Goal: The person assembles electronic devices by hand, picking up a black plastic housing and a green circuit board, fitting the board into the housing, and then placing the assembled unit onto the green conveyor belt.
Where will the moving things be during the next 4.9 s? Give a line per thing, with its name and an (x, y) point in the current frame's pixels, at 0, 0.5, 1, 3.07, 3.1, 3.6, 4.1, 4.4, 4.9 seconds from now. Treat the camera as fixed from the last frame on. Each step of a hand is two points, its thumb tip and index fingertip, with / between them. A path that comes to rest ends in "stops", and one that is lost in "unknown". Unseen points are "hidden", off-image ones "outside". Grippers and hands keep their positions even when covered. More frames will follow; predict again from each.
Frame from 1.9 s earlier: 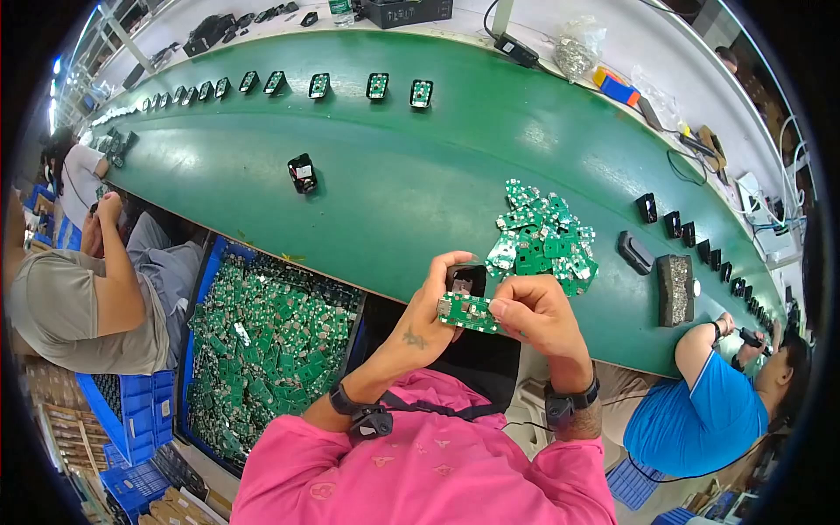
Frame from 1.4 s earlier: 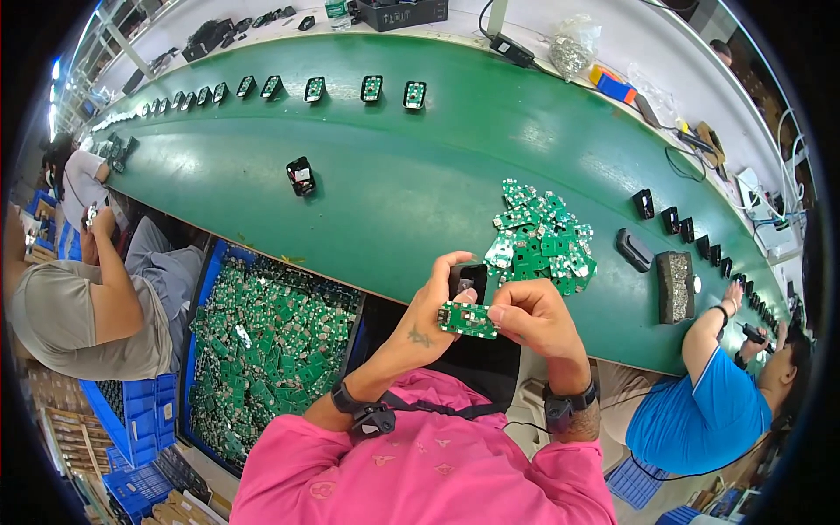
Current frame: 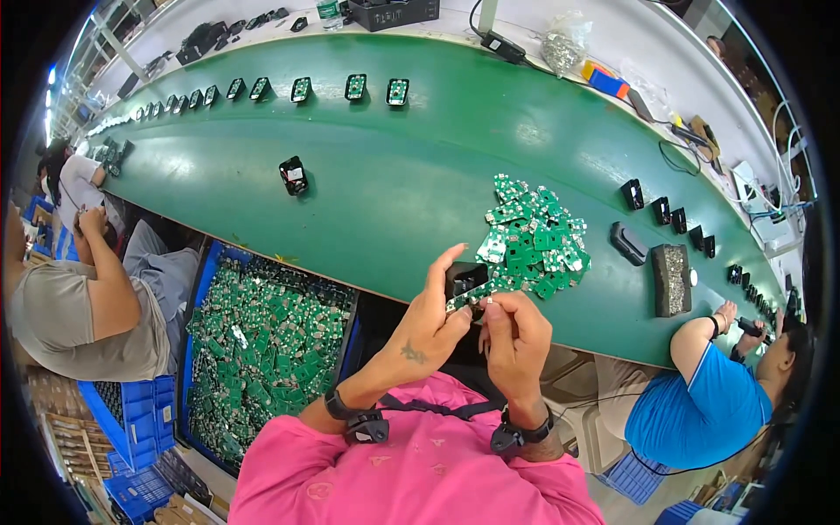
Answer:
black plastic housing: (465, 280) (471, 292) (485, 293) (471, 291) (470, 290) (473, 288) (474, 286) (462, 270) (467, 125)
green circuit board: (471, 297) (470, 313) (482, 312) (472, 292) (471, 292) (472, 289) (472, 286) (460, 270) (464, 123)
left hand: (464, 311)/(456, 250) (459, 325)/(464, 252) (471, 327)/(476, 255) (459, 306)/(467, 260) (457, 302)/(464, 259) (460, 296)/(469, 263) (461, 291)/(469, 257) (451, 280)/(459, 243) (317, 197)/(268, 164)
right hand: (491, 303)/(486, 306) (485, 329)/(489, 324) (490, 325)/(494, 320) (484, 286)/(494, 299) (482, 286)/(493, 299) (479, 284)/(485, 257) (481, 284)/(480, 259) (472, 272)/(468, 247) (467, 118)/(470, 123)

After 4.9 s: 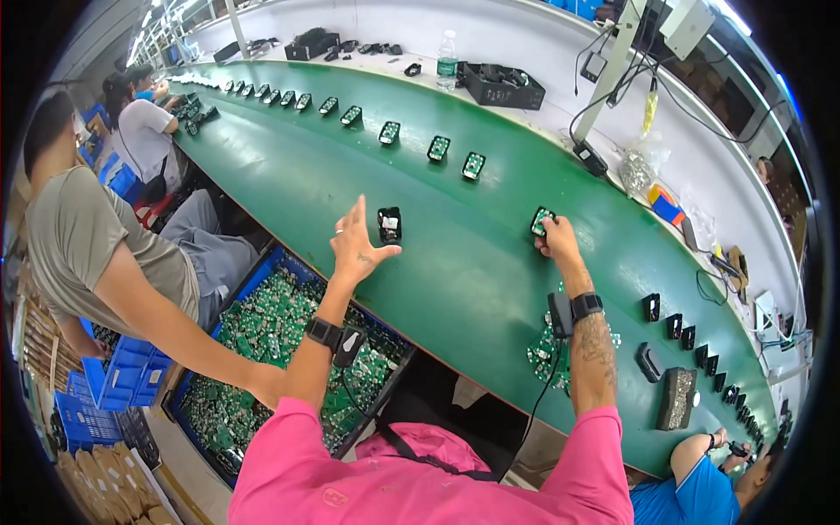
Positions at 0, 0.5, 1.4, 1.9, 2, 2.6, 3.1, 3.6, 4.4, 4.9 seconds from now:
black plastic housing: (542, 223) (537, 205) stops
green circuit board: (542, 222) (537, 204) stops
black plastic housing with red wire: (390, 226) (498, 355) (514, 384) (517, 380) (518, 379) (528, 379) (528, 388) (472, 318) (415, 218) (415, 218)
black plastic housing: (651, 307) (651, 307) (651, 307) (651, 307) (651, 307) (651, 307) (651, 307) (651, 307) (541, 335) (524, 358)
left hand: (397, 248)/(360, 200) (496, 378)/(508, 336) (509, 403)/(524, 363) (510, 404)/(521, 370) (510, 404)/(521, 371) (505, 407)/(522, 363) (500, 412)/(516, 371) (457, 324)/(471, 293) (496, 349)/(488, 313) (494, 348)/(505, 338)
right hand: (544, 217)/(543, 221) (493, 357)/(504, 354) (516, 383)/(518, 385) (522, 387)/(522, 393) (520, 389)/(521, 393) (512, 401)/(515, 398) (507, 416)/(512, 409) (527, 398)/(535, 385) (516, 362)/(533, 333) (580, 347)/(596, 341)

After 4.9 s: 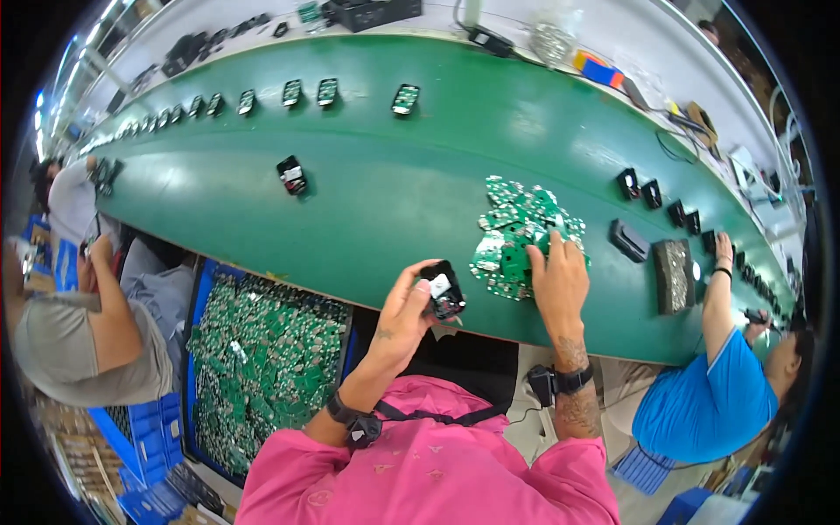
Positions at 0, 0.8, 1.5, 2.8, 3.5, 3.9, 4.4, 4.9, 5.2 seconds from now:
black plastic housing: (442, 290) (448, 288) (464, 301) (462, 299) (468, 300) (477, 307) (479, 301) (470, 319) (478, 324)
green circuit board: hidden (464, 313) (452, 312) (463, 314) (469, 316) (472, 323) (476, 316) (476, 326) (477, 325)
left hand: (425, 281)/(438, 264) (428, 281)/(443, 264) (463, 324)/(461, 278) (460, 329)/(451, 262) (461, 334)/(456, 261) (462, 342)/(468, 262) (468, 333)/(474, 262) (476, 347)/(486, 299) (485, 353)/(494, 299)
right hand: (535, 248)/(554, 235) (488, 307)/(475, 318) (465, 310)/(465, 305) (477, 340)/(472, 330) (488, 329)/(490, 328) (489, 339)/(493, 339) (487, 334)/(489, 332) (492, 326)/(499, 324) (482, 330)/(483, 336)

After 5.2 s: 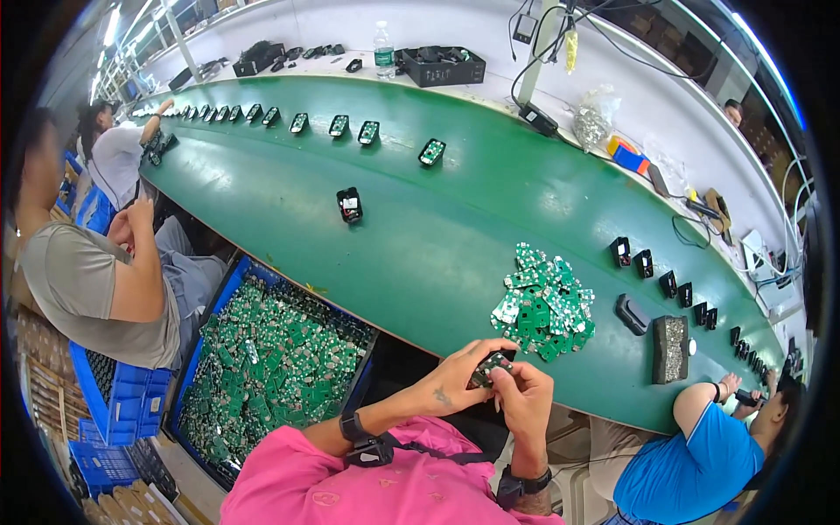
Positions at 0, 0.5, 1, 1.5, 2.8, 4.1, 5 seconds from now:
black plastic housing with red wire: (349, 205) (349, 205) (349, 205) (349, 205) (294, 200) stops
black plastic housing: (493, 365) (499, 349) (493, 353) (493, 348) (446, 160) stops
green circuit board: (491, 369) (500, 370) (493, 355) (493, 348) (446, 159) stops
black plastic housing: (621, 252) (621, 252) (621, 252) (621, 252) (608, 246) (445, 328) (475, 332)
left hand: (495, 391)/(512, 344) (484, 363)/(501, 319) (478, 366)/(492, 332) (480, 353)/(491, 327) (301, 202)/(284, 183) (433, 320)/(445, 314) (463, 319)/(483, 324)
right hand: (497, 370)/(496, 376) (502, 363)/(509, 376) (498, 353)/(508, 364) (496, 351)/(502, 321) (606, 255)/(622, 259) (527, 330)/(540, 315) (492, 364)/(498, 362)

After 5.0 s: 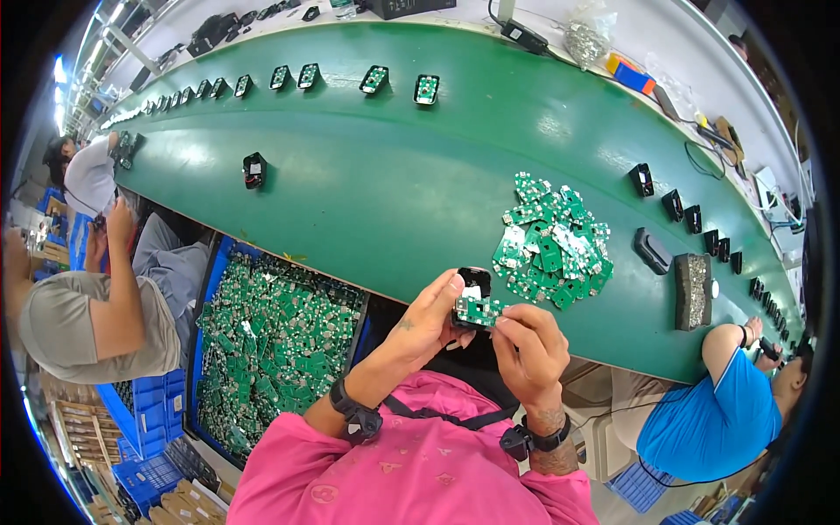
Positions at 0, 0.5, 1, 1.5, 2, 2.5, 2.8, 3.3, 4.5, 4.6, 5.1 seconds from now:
black plastic housing: (471, 291) (470, 293) (470, 293) (469, 287) (483, 293) (480, 305) (486, 316) (493, 303) (490, 327) stops
green circuit board: (479, 311) (478, 303) (471, 306) (474, 306) (488, 308) (486, 320) (494, 332) (490, 335) (492, 327) stops
left hand: (457, 274)/(484, 275) (468, 291)/(481, 269) (474, 312)/(471, 261) (475, 317)/(460, 246) (478, 321)/(474, 253) (488, 333)/(488, 275) (501, 346)/(504, 288) (504, 318)/(490, 263) (478, 327)/(486, 289) (478, 326)/(487, 289) (477, 315)/(486, 281)
right hand: (497, 325)/(503, 324) (490, 319)/(493, 312) (483, 315)/(479, 310) (501, 312)/(504, 312) (498, 322)/(500, 318) (507, 312)/(507, 315) (510, 327)/(506, 336) (496, 334)/(498, 338) (506, 319)/(517, 330) (506, 319)/(517, 330) (498, 315)/(507, 298)

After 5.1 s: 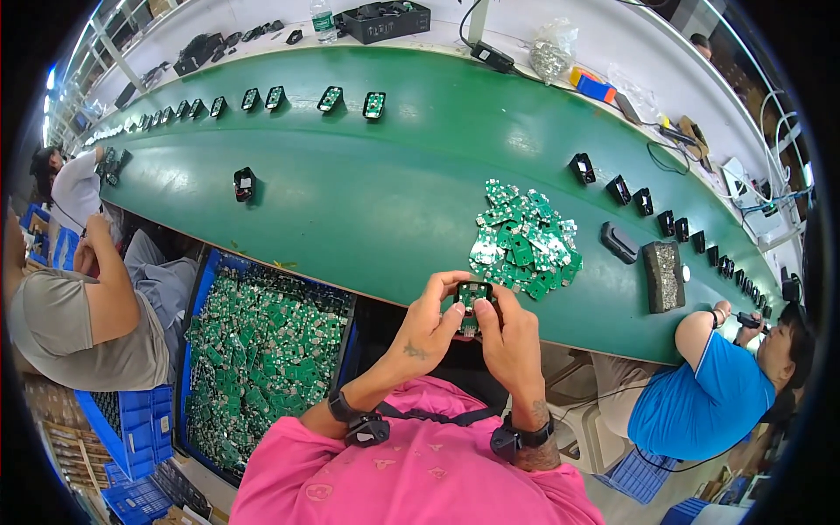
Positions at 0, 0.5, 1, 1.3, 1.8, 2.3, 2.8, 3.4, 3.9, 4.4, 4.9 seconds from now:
black plastic housing: (472, 306) (469, 300) (469, 294) (482, 225) (417, 117) stops
green circuit board: (472, 306) (469, 300) (469, 292) (484, 226) (418, 116) stops
black plastic housing: (583, 168) (583, 168) (583, 168) (583, 168) (583, 168) (490, 244) (468, 298) (430, 295) (444, 303) (449, 309) (450, 308)
green circuit board: hidden hidden hidden hidden hidden hidden hidden (558, 243) (467, 318) (465, 317) (453, 320)
left hand: (459, 304)/(465, 273) (458, 303)/(467, 280) (457, 303)/(466, 271) (472, 225)/(482, 206) (410, 115)/(401, 107) (494, 277)/(475, 233) (462, 314)/(460, 285) (425, 285)/(445, 282) (436, 293)/(452, 286) (438, 295)/(458, 285) (452, 324)/(453, 280)
right hand: (478, 302)/(485, 288) (478, 295)/(480, 271) (477, 294)/(478, 267) (490, 247)/(503, 222) (569, 191)/(595, 184) (490, 288)/(500, 264) (469, 341)/(476, 341) (544, 247)/(555, 237) (471, 335)/(469, 300) (468, 336)/(465, 304) (465, 334)/(463, 321)

